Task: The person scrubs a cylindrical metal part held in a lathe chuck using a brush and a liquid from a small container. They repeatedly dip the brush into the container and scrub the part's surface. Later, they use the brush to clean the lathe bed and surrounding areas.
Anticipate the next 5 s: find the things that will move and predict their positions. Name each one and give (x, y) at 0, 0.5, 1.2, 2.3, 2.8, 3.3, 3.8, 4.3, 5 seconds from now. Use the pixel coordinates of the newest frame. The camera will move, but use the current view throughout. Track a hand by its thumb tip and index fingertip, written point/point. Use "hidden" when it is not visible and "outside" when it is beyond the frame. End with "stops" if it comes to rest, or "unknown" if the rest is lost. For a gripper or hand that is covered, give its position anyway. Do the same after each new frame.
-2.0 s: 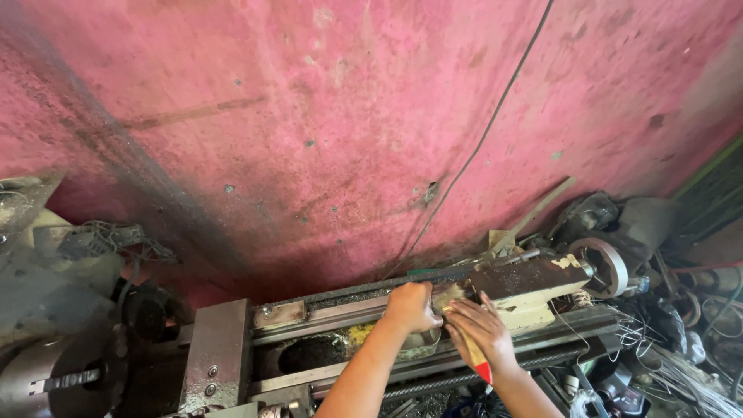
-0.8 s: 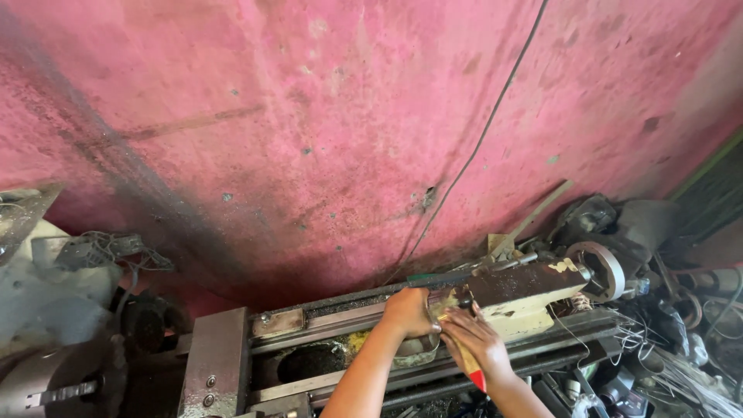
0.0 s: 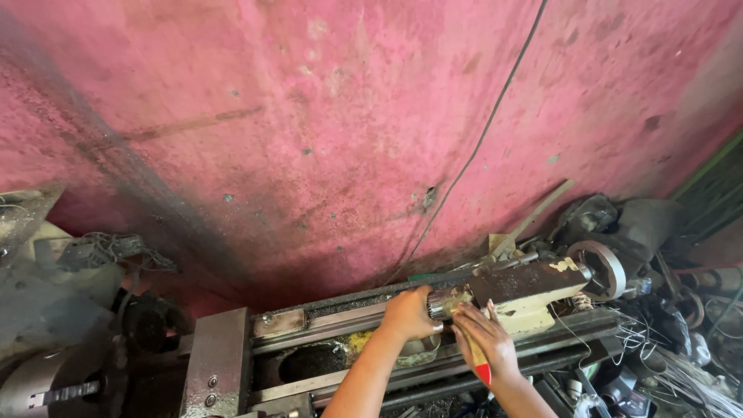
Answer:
left hand: (438, 327)/(432, 297) (441, 323)/(432, 295) (440, 327)/(429, 301) (437, 327)/(432, 311) (430, 329)/(428, 311) (440, 326)/(435, 313) (439, 327)/(434, 309) (437, 327)/(434, 312) (443, 327)/(433, 291)
right hand: (454, 330)/(453, 319) (458, 329)/(456, 318) (451, 329)/(452, 315) (443, 335)/(441, 324) (441, 336)/(440, 325) (445, 334)/(444, 322) (445, 335)/(444, 326) (444, 341)/(444, 329) (451, 336)/(452, 326)

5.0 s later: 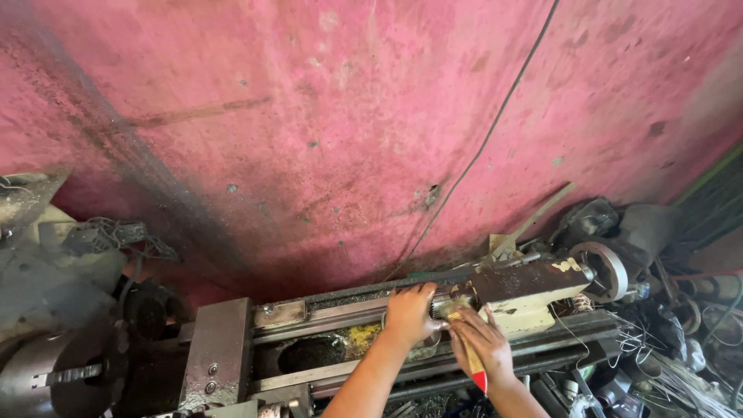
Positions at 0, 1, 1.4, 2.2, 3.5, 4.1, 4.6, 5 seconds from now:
left hand: (444, 323)/(435, 288) (437, 325)/(429, 303) (439, 321)/(431, 302) (434, 325)/(432, 308) (441, 327)/(434, 308) (446, 323)/(435, 280) (441, 321)/(430, 290) (437, 322)/(427, 297)

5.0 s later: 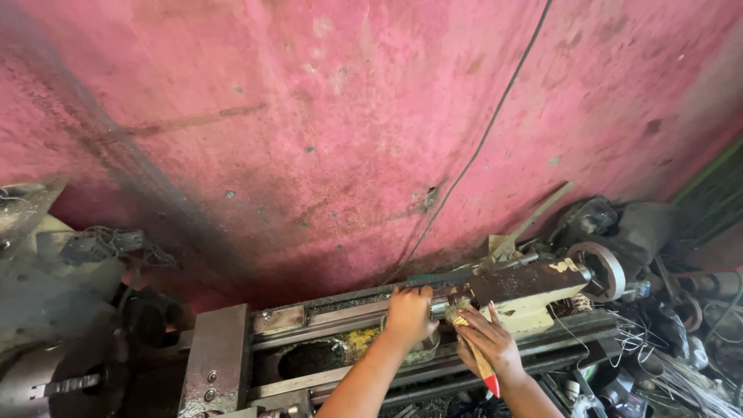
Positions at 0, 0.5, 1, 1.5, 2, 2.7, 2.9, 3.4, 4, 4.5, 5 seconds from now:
wooden paintbrush with red tip: (475, 349) (470, 345) (466, 348) (464, 344) (463, 341) (465, 336) (480, 326) (472, 323) (475, 335) (457, 364) (441, 359)
small square plastic container: (425, 347) (425, 347) (425, 347) (425, 347) (425, 347) (425, 347) (425, 347) (425, 347) (425, 347) (401, 334) (397, 335)
left hand: (437, 325)/(426, 300) (437, 329)/(428, 304) (438, 323)/(430, 306) (438, 323)/(430, 309) (436, 322)/(429, 308) (436, 326)/(428, 318) (440, 322)/(433, 323) (436, 315)/(438, 323) (432, 305)/(440, 307) (401, 325)/(390, 316) (417, 363)/(396, 348)
right hand: (460, 341)/(457, 329) (455, 335)/(452, 325) (452, 339)/(445, 329) (448, 335)/(442, 325) (447, 332)/(442, 323) (449, 327)/(444, 318) (460, 318)/(457, 308) (452, 320)/(448, 307) (461, 333)/(450, 326) (444, 358)/(442, 349) (427, 362)/(422, 349)

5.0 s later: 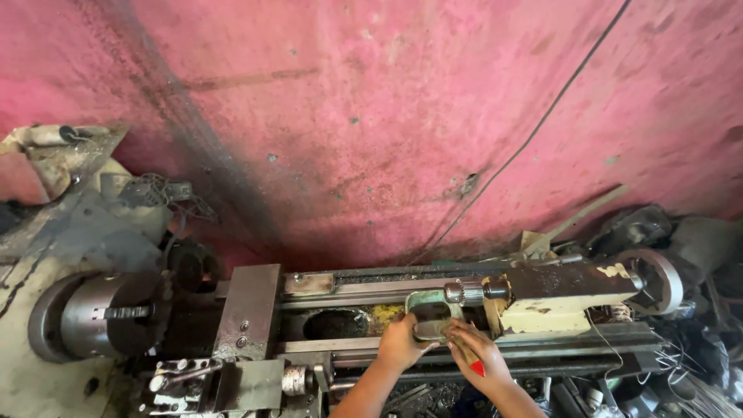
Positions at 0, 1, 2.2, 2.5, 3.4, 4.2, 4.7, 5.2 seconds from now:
wooden paintbrush with red tip: (464, 346) (400, 335) (337, 314) (371, 310) (316, 313) (312, 315) (312, 320) (359, 316)
small square plastic container: (433, 315) (335, 338) (221, 331) (205, 318) (201, 308) (192, 311) (200, 313) (207, 317)
left hand: (438, 346)/(419, 329) (364, 367)/(345, 345) (298, 350)/(274, 339) (286, 340)/(266, 330) (274, 324)/(247, 324) (269, 323)/(243, 323) (271, 324)/(245, 325) (277, 330)/(252, 328)
right hand: (450, 346)/(446, 334) (385, 337)/(387, 325) (321, 312)/(327, 305) (370, 311)/(369, 302) (301, 318)/(301, 307) (305, 322)/(304, 311) (305, 327)/(304, 315) (354, 315)/(355, 308)

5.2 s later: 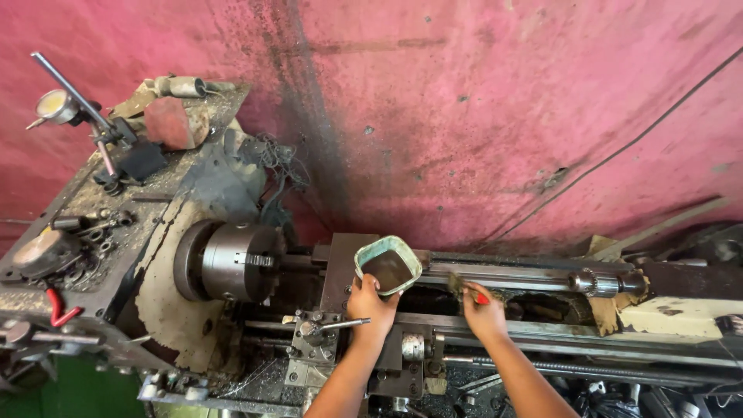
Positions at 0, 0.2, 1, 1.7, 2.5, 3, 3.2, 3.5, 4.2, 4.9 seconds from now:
wooden paintbrush with red tip: (468, 291) (469, 294) (476, 299) (513, 301) (529, 303) (473, 300) (463, 298) (444, 285) (419, 265) (437, 268)
small square plastic container: (388, 266) (388, 266) (397, 270) (405, 273) (395, 269) (390, 268) (390, 267) (387, 267) (372, 264) (375, 266)
left hand: (396, 294)/(375, 289) (397, 294)/(377, 289) (406, 297)/(384, 292) (410, 300)/(389, 290) (403, 294)/(381, 287) (400, 292)/(378, 288) (399, 291)/(378, 288) (399, 292)/(376, 288) (387, 288)/(363, 283) (390, 289)/(367, 285)
right hand: (463, 290)/(464, 284) (465, 294)/(463, 286) (471, 301)/(471, 290) (509, 308)/(513, 294) (523, 304)/(529, 294) (468, 305)/(470, 289) (459, 302)/(459, 289) (442, 291)/(440, 280) (420, 273)/(425, 270) (431, 271)/(431, 272)

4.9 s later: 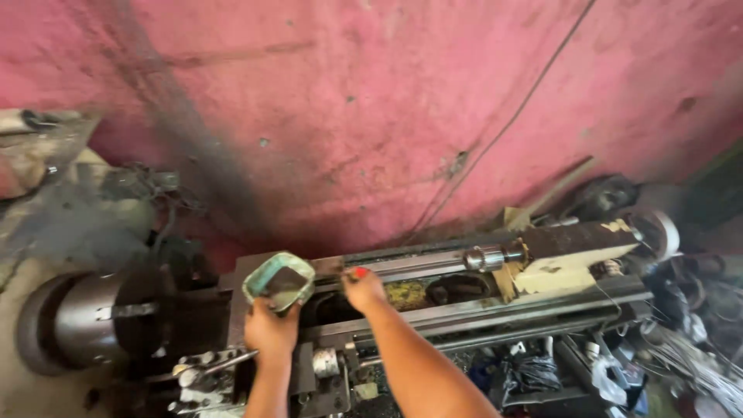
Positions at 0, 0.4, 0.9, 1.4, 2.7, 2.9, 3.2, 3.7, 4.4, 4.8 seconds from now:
wooden paintbrush with red tip: (348, 272) (353, 287) (366, 297) (341, 289) (336, 292) (348, 285) (324, 289) (333, 288) (321, 287) (313, 286)
small square plastic container: (279, 283) (279, 282) (288, 283) (285, 283) (281, 282) (278, 281) (277, 280) (275, 280) (264, 279) (265, 279)
left hand: (299, 304)/(273, 306) (297, 304)/(273, 306) (301, 306)/(278, 305) (300, 306)/(276, 306) (298, 305)/(272, 306) (296, 304)/(270, 305) (295, 303)/(269, 305) (293, 303)/(267, 305) (284, 301)/(258, 303) (284, 302)/(259, 302)
right hand: (343, 276)/(344, 276) (347, 291)/(342, 286) (360, 302)/(356, 294) (338, 293)/(335, 286) (327, 295)/(325, 288) (343, 288)/(340, 284) (314, 296)/(312, 287) (326, 291)/(324, 285) (321, 292)/(315, 284) (311, 291)/(306, 288)

